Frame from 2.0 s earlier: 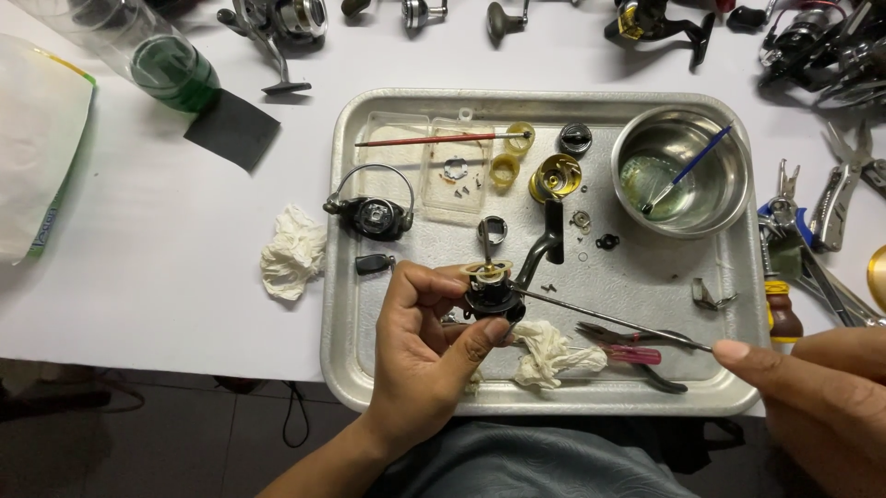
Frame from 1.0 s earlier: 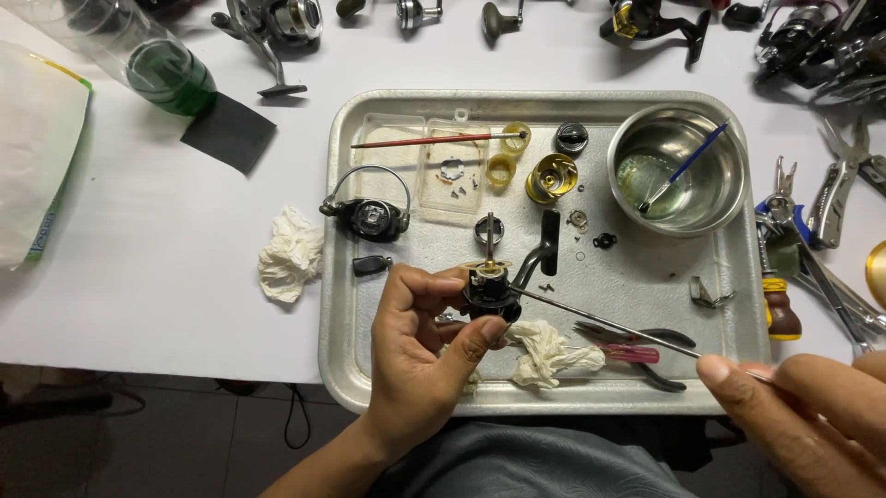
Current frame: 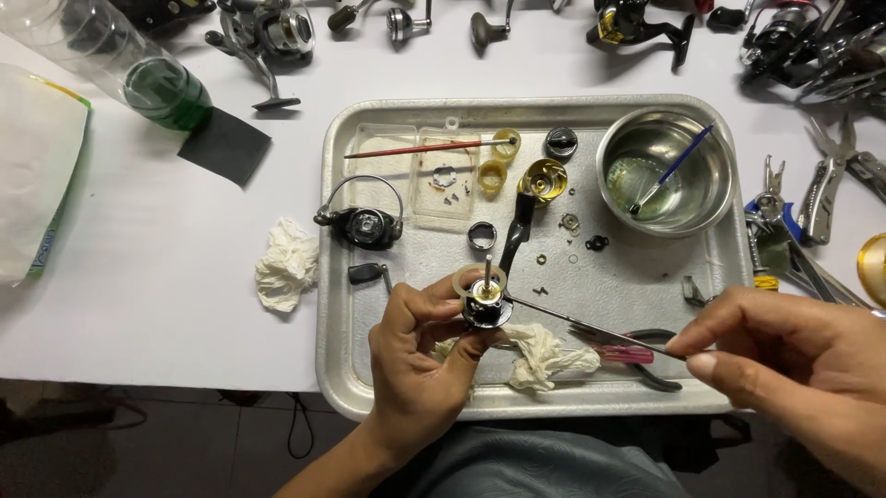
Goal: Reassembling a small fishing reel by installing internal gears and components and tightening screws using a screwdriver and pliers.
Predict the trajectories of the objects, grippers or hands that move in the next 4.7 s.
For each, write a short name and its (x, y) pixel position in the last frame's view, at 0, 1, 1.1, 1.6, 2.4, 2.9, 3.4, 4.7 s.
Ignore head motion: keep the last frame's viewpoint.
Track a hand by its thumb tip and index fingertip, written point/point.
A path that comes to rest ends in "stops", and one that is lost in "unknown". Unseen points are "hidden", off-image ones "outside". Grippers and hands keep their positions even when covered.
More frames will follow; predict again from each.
black fishing reel body: (487, 304) (492, 301) (492, 302) (491, 304) (492, 304) (495, 302) (492, 301) (472, 328)
long thin screwdriver: (651, 347) (678, 327) (679, 325) (678, 335) (650, 345) (639, 340) (657, 340) (611, 369)
left hand: (496, 337)/(453, 317) (501, 333)/(454, 312) (502, 333)/(453, 314) (501, 340)/(451, 320) (500, 332)/(471, 309) (506, 333)/(476, 310) (504, 331)/(475, 307) (457, 295)/(463, 296)
right hand: (694, 365)/(673, 361) (796, 410)/(752, 348) (790, 390)/(739, 338) (772, 402)/(759, 335) (696, 349)/(659, 363) (699, 373)/(662, 347) (704, 381)/(685, 349) (713, 384)/(657, 357)

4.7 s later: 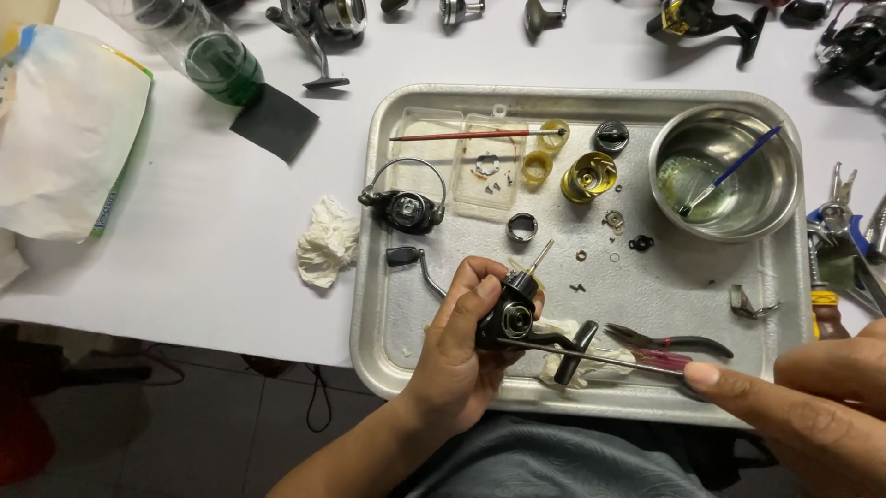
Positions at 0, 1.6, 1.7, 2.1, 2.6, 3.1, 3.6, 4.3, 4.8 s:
long thin screwdriver: (653, 369) (644, 399) (641, 395) (622, 370) (612, 367) (627, 390) (615, 383) (668, 368) (609, 361)
translucent beige plastic ring: (518, 270) hidden hidden hidden hidden (501, 278) (495, 269) (496, 262) (496, 258)
left hand: (497, 282)/(501, 284) (473, 281)/(496, 287) (472, 283)/(495, 287) (469, 283)/(486, 283) (473, 283)/(491, 285) (471, 286)/(493, 285) (457, 291)/(485, 280) (464, 276)/(482, 272) (467, 278)/(485, 268)
right hand: (764, 395)/(706, 361) (660, 411)/(757, 443) unknown

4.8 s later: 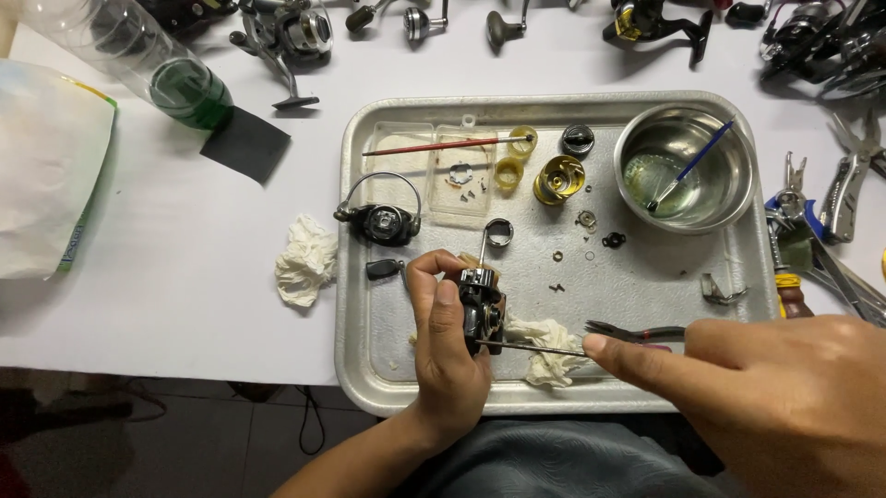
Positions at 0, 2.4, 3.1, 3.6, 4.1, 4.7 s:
black fishing reel body: (479, 313) (481, 331) (450, 324) (430, 309) (438, 305) (419, 297)
long thin screwdriver: (588, 356) hidden (660, 294) (618, 291) (610, 301) (667, 285)
translucent beige plastic ring: (473, 263) (503, 294) (508, 230) stops
left hand: (446, 284)/(463, 273) (468, 307)/(476, 296) (423, 301)/(443, 291) (386, 282)/(426, 267) (400, 295)/(413, 268) (383, 296)/(399, 269)

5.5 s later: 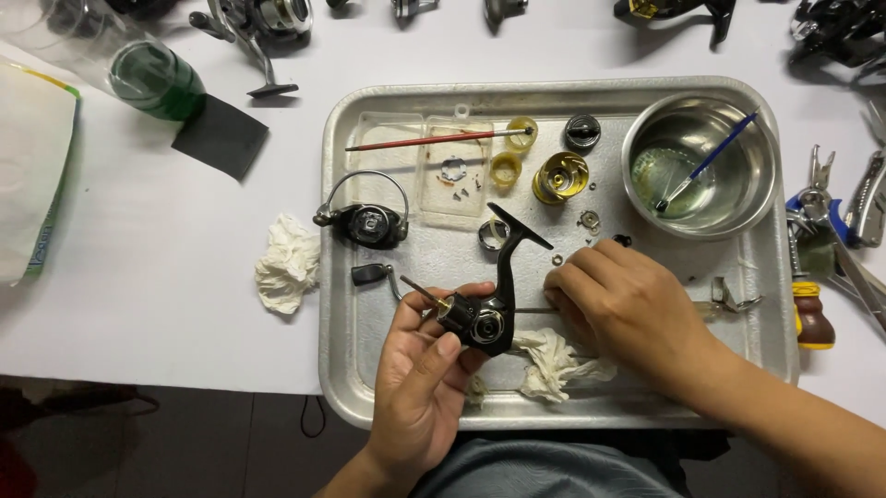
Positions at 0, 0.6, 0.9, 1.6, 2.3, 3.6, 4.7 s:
black fishing reel body: (483, 322) (522, 355) (533, 361) (536, 368) (543, 378) (453, 331) (521, 382)
small dark screw: (549, 318) (541, 344) (546, 350) (554, 360) (556, 366) (567, 288) (559, 365)
left hand: (454, 337)/(447, 301) (505, 386)/(485, 339) (518, 395)/(496, 349) (508, 395)/(497, 343) (526, 411)/(505, 362) (420, 347)/(416, 313) (486, 396)/(481, 351)
right hand: (554, 286)/(564, 291) (561, 350)/(564, 344) (567, 352)/(570, 352) (573, 363)/(575, 360) (576, 366)/(584, 371) (589, 300)/(583, 290) (571, 373)/(572, 368)

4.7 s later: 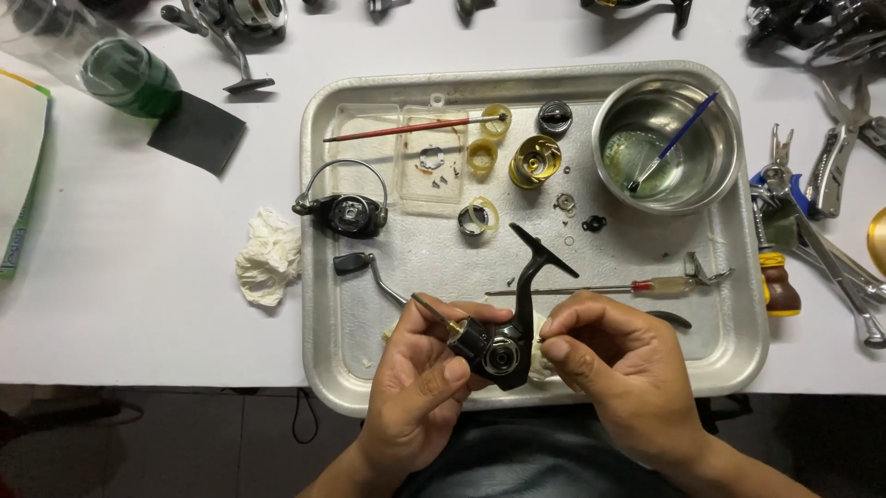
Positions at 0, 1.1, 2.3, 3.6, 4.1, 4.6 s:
black fishing reel body: (497, 351) (506, 359) (421, 308) (473, 328) stops
small dark screw: (509, 281) (509, 281) (509, 281) (487, 349) (493, 343) (492, 339)
left hand: (463, 365)/(458, 325) (485, 386)/(468, 342) (385, 327)/(382, 294) (464, 356)/(432, 324) (472, 360)/(436, 323) (475, 357)/(438, 329)
right hand: (547, 344)/(548, 340) (541, 356)/(550, 346) (540, 274)/(538, 267) (500, 357)/(495, 343) (501, 349)/(500, 335) (504, 345)/(505, 331)

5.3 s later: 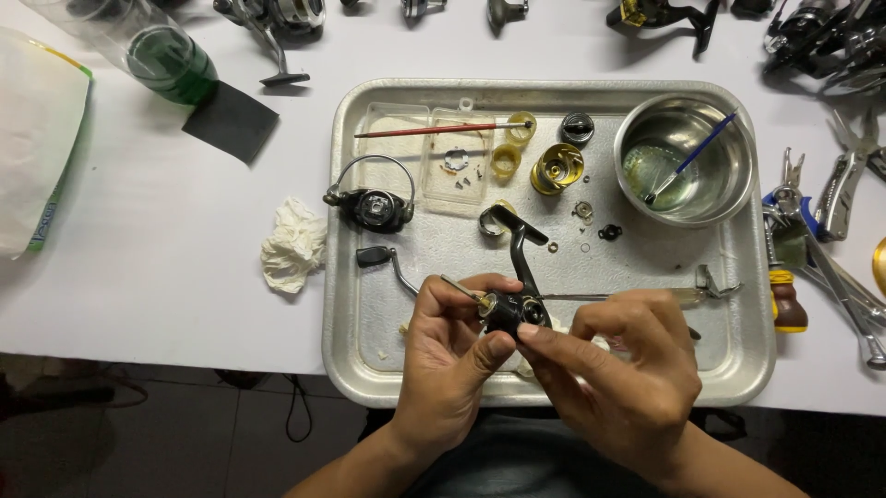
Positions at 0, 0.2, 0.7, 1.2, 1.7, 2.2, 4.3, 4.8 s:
black fishing reel body: (516, 313) (521, 312) (527, 313) (492, 318) (477, 319) (489, 320) (498, 318) (503, 314)
long thin screwdriver: (598, 296) (598, 296) (598, 296) (625, 300) (651, 303) (676, 350) (679, 357) (697, 352)
left hand: (507, 340)/(471, 312) (506, 340)/(477, 308) (520, 341)/(492, 301) (467, 329)/(467, 286) (453, 327)/(455, 289) (471, 330)/(466, 291) (496, 336)/(483, 293) (507, 339)/(485, 292)
right hand: (530, 338)/(527, 327) (534, 340)/(537, 321) (549, 335)/(543, 320) (652, 307)/(642, 293) (671, 310)/(675, 302) (773, 367)/(764, 335) (767, 397)/(755, 346) (788, 391)/(797, 332)

